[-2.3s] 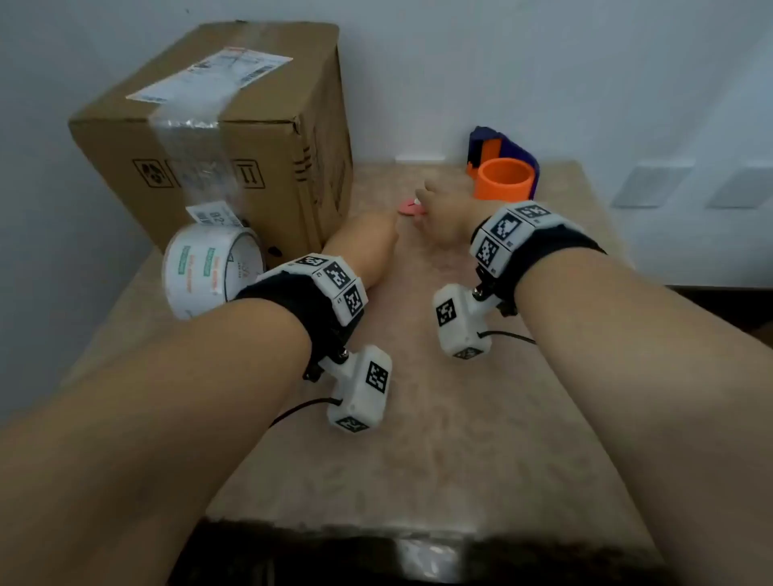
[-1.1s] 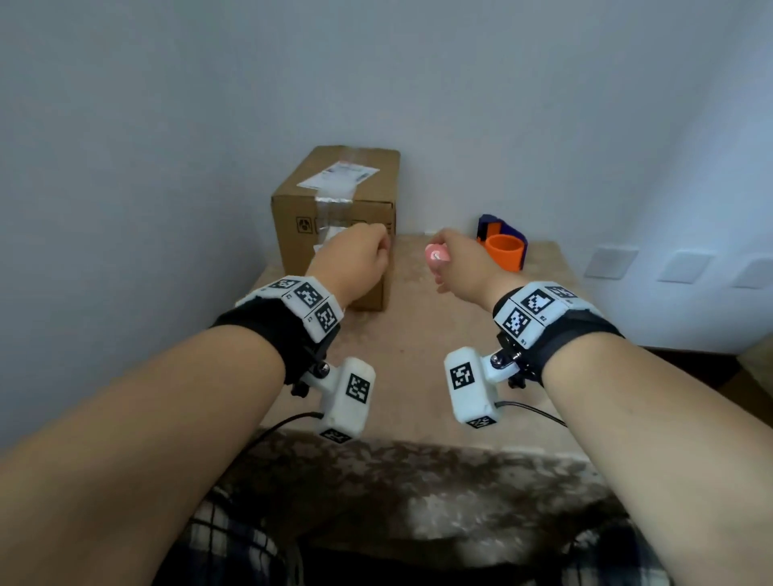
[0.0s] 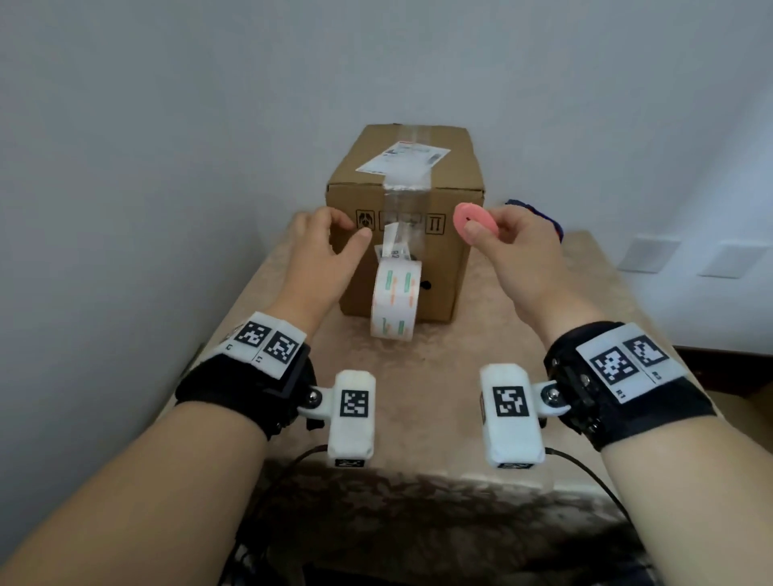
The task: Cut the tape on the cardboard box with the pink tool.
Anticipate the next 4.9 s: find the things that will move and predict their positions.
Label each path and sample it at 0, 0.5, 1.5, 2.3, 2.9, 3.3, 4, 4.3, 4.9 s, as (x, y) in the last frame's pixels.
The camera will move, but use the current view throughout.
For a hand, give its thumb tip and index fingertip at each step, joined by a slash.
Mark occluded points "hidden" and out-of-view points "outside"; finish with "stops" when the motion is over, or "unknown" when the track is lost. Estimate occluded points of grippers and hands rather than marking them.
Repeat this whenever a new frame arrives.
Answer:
pink oval cutter: (475, 221) (460, 224) (440, 228) (428, 235) (421, 242) (431, 238) (407, 243) (414, 242) (421, 245)
roll of clear tape: (396, 298) (396, 297) (394, 298) (408, 303) (407, 302) (414, 301) (406, 297) stops
left hand: (368, 228)/(355, 225) (395, 228)/(403, 222) (395, 243)/(413, 226) (407, 248)/(408, 256) (409, 245)/(400, 250) (410, 253)/(411, 253) (402, 251)/(386, 232) (401, 251)/(388, 233) (402, 255)/(400, 242)
right hand: (462, 219)/(462, 217) (452, 221)/(449, 208) (439, 228)/(429, 210) (426, 234)/(422, 222) (417, 243)/(414, 234) (428, 238)/(426, 231) (401, 245)/(396, 237) (406, 244)/(398, 236) (418, 244)/(409, 241)

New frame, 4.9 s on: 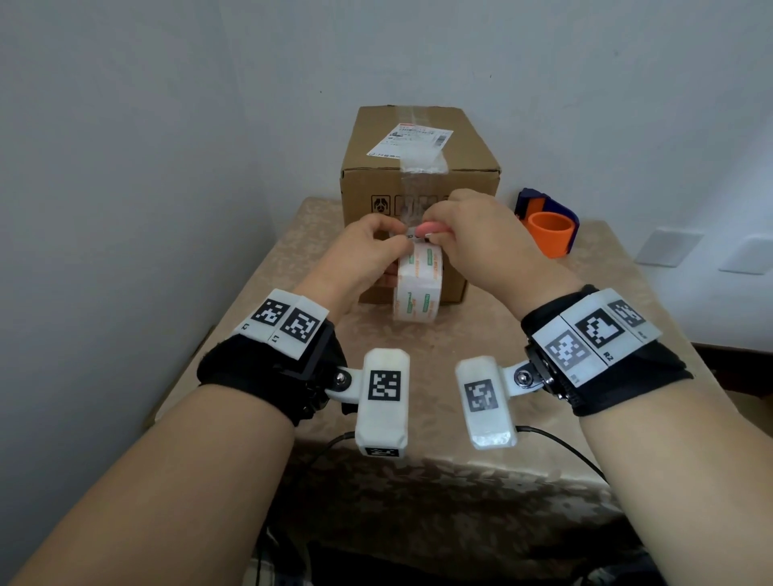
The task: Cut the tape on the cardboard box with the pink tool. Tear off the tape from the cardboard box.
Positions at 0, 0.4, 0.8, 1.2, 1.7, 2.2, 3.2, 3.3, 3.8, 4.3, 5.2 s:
pink oval cutter: (432, 228) (481, 225) (506, 236) (505, 251) (571, 279) (597, 310) hidden hidden (587, 315) stops
roll of clear tape: (418, 282) (398, 299) (402, 291) (395, 286) (505, 301) (569, 306) (510, 286) stops
brown cardboard box: (418, 199) (418, 199) (418, 199) (418, 199) (418, 199) (418, 199) (418, 199) (418, 199) (386, 201) (385, 205) (390, 209)
left hand: (413, 239)/(411, 226) (411, 250)/(414, 224) (414, 240)/(412, 221) (411, 232)/(406, 207) (511, 264)/(513, 254) (570, 285)/(573, 278) (439, 226)/(434, 179) (417, 241)/(408, 175) (375, 210)/(354, 196) (362, 241)/(333, 222) (377, 236)/(341, 164)
right hand: (430, 229)/(421, 225) (474, 224)/(464, 221) (503, 235)/(502, 215) (490, 250)/(500, 239) (550, 278)/(558, 273) (597, 307)/(593, 295) (488, 235)/(502, 202) (470, 229)/(496, 196) (436, 233)/(457, 193) (414, 212)/(467, 169) (385, 241)/(429, 173)

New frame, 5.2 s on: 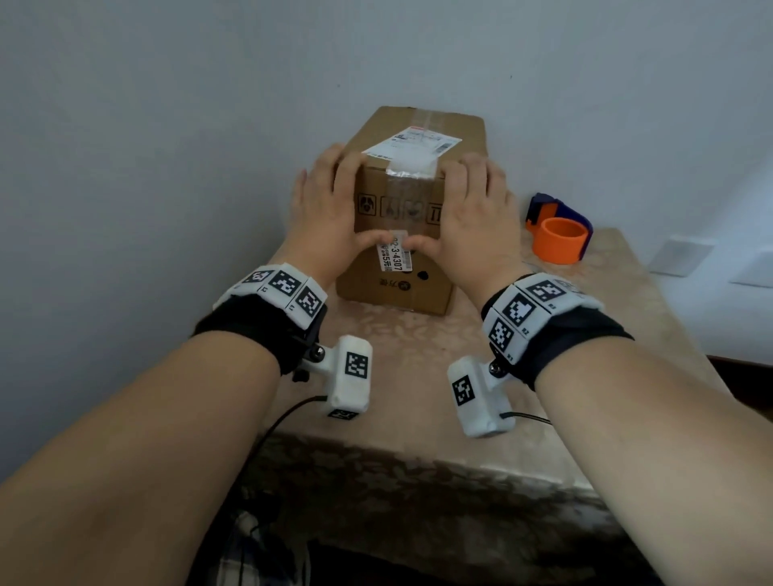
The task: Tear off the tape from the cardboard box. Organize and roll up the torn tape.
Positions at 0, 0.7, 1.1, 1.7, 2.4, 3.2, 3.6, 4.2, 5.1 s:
roll of clear tape: (530, 290) (530, 290) (530, 290) (530, 290) (530, 290) (530, 290) (530, 290) (520, 281) (504, 272)
brown cardboard box: (408, 208) (410, 209) (412, 208) (411, 208) (412, 206) (392, 196) stops
left hand: (394, 235)/(361, 160) (416, 197)/(400, 168) (426, 239)/(423, 172) (431, 193)/(441, 161) (425, 241)/(419, 184) (442, 171)/(449, 170) (520, 247)/(517, 240) (501, 305)/(504, 294) (486, 281)/(500, 271)
right hand: (402, 240)/(449, 172) (416, 240)/(447, 177) (436, 240)/(449, 173) (437, 232)/(448, 173) (437, 230)/(451, 172) (454, 197)/(444, 147) (575, 247)/(569, 226) (509, 313)/(533, 258) (494, 275)/(508, 243)

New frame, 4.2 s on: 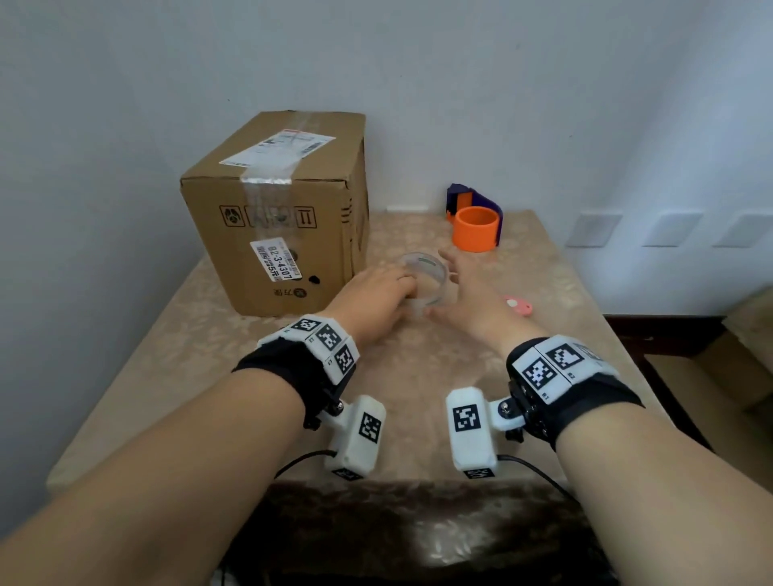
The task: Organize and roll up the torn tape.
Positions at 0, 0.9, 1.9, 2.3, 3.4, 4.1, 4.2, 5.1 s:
roll of clear tape: (422, 280) (396, 271) (394, 283) (382, 311) (383, 307) (388, 290) (386, 288) (380, 287)
left hand: (414, 306)/(418, 293) (379, 288)/(394, 276) (393, 278)/(383, 297) (397, 302)/(379, 322) (390, 286)/(387, 310) (390, 275)/(380, 299) (391, 283)/(391, 294) (387, 277)/(391, 291)
right hand: (420, 313)/(439, 253) (386, 281)/(397, 247) (370, 313)/(388, 254) (376, 331)/(392, 292) (370, 319)/(384, 265) (365, 308)/(378, 244) (363, 301)/(379, 240) (398, 267)/(391, 245)

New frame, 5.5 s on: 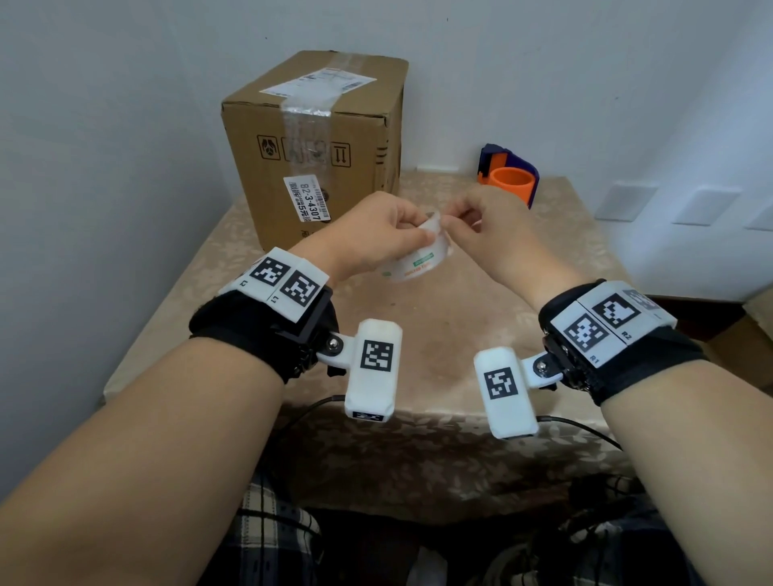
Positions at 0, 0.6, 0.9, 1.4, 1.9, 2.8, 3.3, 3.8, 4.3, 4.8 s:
roll of clear tape: (415, 248) (411, 249) (411, 253) (414, 250) (422, 240) (437, 230) (431, 230) (441, 234) (431, 237) (429, 235)
left hand: (432, 233)/(441, 237) (432, 231)/(429, 241) (435, 236)/(428, 252) (435, 235)/(437, 240) (450, 222)/(453, 232) (441, 216)/(439, 225) (442, 215)/(429, 224) (444, 217)/(430, 225) (441, 214)/(435, 207) (436, 209)/(437, 207)
right hand: (445, 214)/(441, 215) (440, 216)/(434, 209) (449, 225)/(444, 236) (450, 220)/(449, 220) (450, 199)/(449, 202) (462, 195)/(475, 201) (455, 188)/(469, 189) (483, 197)/(460, 186) (460, 200)/(445, 194) (452, 201)/(454, 185)

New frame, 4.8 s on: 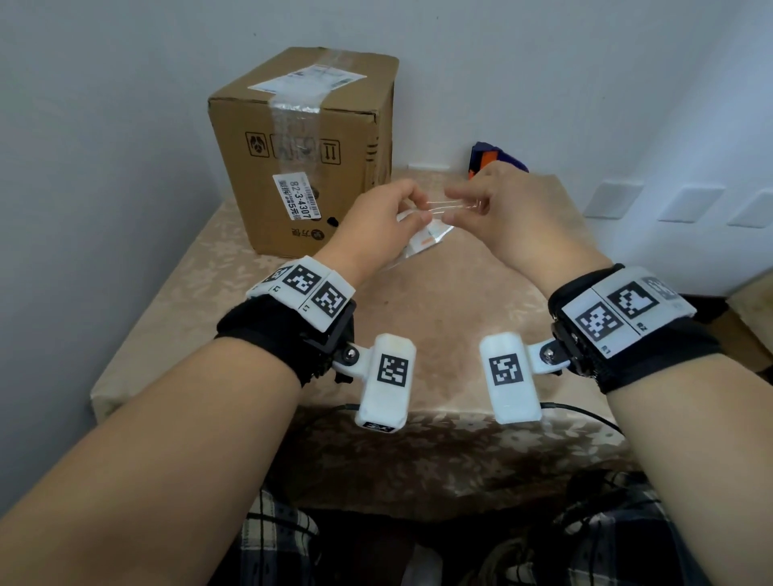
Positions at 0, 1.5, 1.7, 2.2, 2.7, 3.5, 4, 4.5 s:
roll of clear tape: (422, 233) (417, 266) (420, 260) (421, 243) (435, 229) (426, 235) (426, 235) (434, 215)
left hand: (428, 207)/(429, 205) (446, 218)/(441, 233) (446, 215)/(443, 219) (438, 206)/(430, 209) (445, 208)/(449, 194) (441, 213)/(435, 196) (446, 206)/(441, 192) (436, 209)/(445, 178)
right hand: (443, 199)/(445, 183) (445, 205)/(447, 182) (454, 204)/(446, 193) (437, 197)/(434, 193) (456, 186)/(443, 189) (467, 190)/(441, 187) (462, 192)/(451, 197) (475, 191)/(456, 194)

